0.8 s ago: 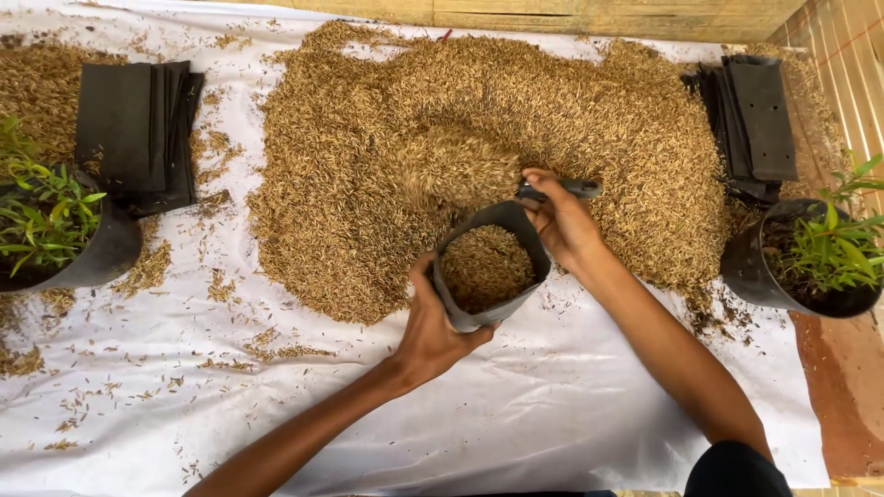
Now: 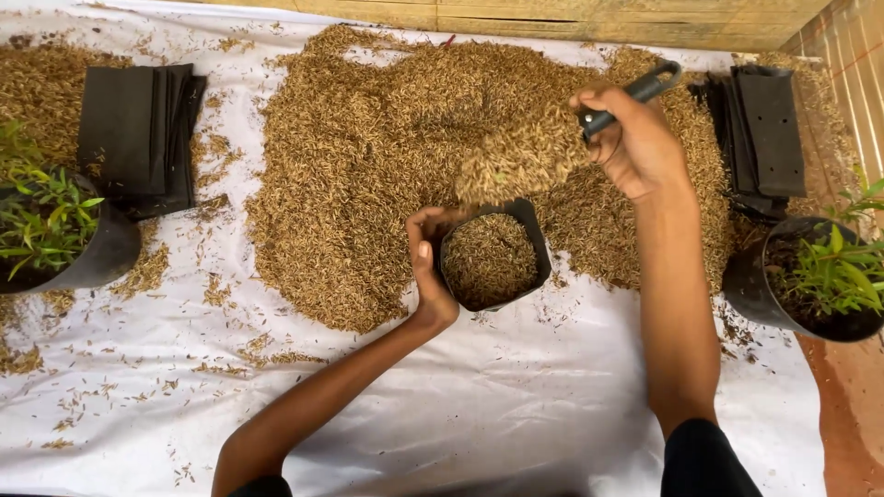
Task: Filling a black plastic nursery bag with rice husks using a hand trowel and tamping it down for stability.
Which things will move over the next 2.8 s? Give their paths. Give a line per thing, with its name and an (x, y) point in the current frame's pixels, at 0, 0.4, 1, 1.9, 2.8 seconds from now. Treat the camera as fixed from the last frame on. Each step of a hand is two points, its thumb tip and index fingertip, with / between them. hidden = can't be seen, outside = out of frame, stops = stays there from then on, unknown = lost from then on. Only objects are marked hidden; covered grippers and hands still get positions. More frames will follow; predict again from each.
dark hand trowel: (577, 133) (573, 170) (574, 196) (560, 225) (542, 216)
left hand: (431, 249)/(446, 212) (429, 240)/(456, 208) (433, 240)/(472, 207) (429, 238)/(474, 209) (438, 242)/(479, 212)
right hand: (586, 95)/(583, 99) (580, 135)/(573, 130) (573, 156)/(569, 167) (548, 187)/(573, 247) (516, 200)/(538, 232)

